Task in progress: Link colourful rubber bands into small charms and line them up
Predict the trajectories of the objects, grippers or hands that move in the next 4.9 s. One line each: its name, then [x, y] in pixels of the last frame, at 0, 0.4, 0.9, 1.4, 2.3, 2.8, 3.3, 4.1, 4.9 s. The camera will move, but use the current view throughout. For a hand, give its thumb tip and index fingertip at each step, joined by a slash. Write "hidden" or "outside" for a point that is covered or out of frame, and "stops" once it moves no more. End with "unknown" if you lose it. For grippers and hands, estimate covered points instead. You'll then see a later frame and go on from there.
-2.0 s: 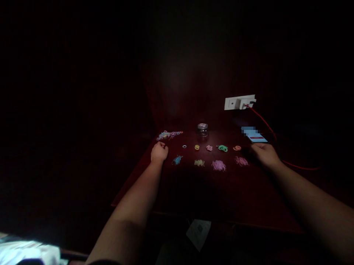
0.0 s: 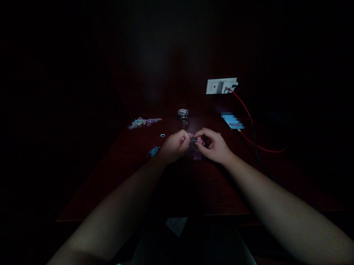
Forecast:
purple rubber band: [192, 141] [193, 141] [194, 142] [194, 143] [194, 142] [193, 142] [194, 145] [195, 150] [195, 150]
pale blue rubber band: [195, 141] [195, 140] [195, 141] [195, 142] [195, 141] [196, 141] [197, 144] [197, 146] [197, 148]
left hand: [189, 139]/[187, 143] [190, 139]/[189, 144] [194, 144]/[191, 143] [193, 143]/[191, 143] [193, 144]/[191, 144] [192, 145]/[190, 144] [192, 148]/[191, 147] [194, 153]/[194, 153] [192, 151]/[195, 149]
right hand: [196, 143]/[194, 138] [196, 142]/[195, 143] [196, 141]/[195, 143] [195, 143]/[196, 145] [196, 144]/[195, 143] [199, 141]/[198, 143] [199, 145]/[198, 146] [199, 146]/[197, 148] [202, 148]/[197, 149]

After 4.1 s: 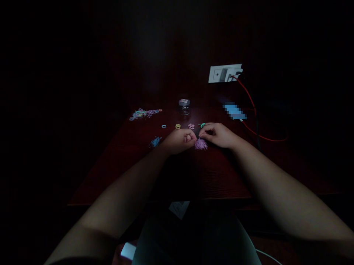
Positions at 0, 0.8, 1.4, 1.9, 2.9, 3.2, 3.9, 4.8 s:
pale blue rubber band: [199, 136] [199, 138] [199, 140] [199, 135] [199, 134] [199, 134] [200, 131] [199, 126]
left hand: [195, 142]/[195, 143] [194, 140]/[197, 138] [195, 146]/[198, 143] [194, 147]/[194, 144] [197, 149]/[199, 146] [194, 145]/[197, 144] [192, 139]/[193, 140] [151, 121]/[152, 119]
right hand: [201, 136]/[199, 138] [203, 138]/[199, 139] [200, 142]/[200, 142] [200, 134]/[203, 139] [200, 133]/[205, 138] [200, 133]/[205, 138] [201, 130]/[203, 135] [201, 128]/[200, 129]

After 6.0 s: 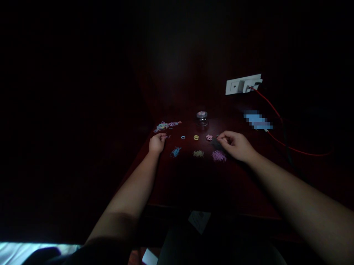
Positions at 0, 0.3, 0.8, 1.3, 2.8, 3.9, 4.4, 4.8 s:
left hand: [165, 137]/[166, 135] [165, 138]/[166, 136] [170, 137]/[168, 136] [214, 139]/[216, 137] [211, 142]/[213, 138] [211, 143]/[212, 142] stops

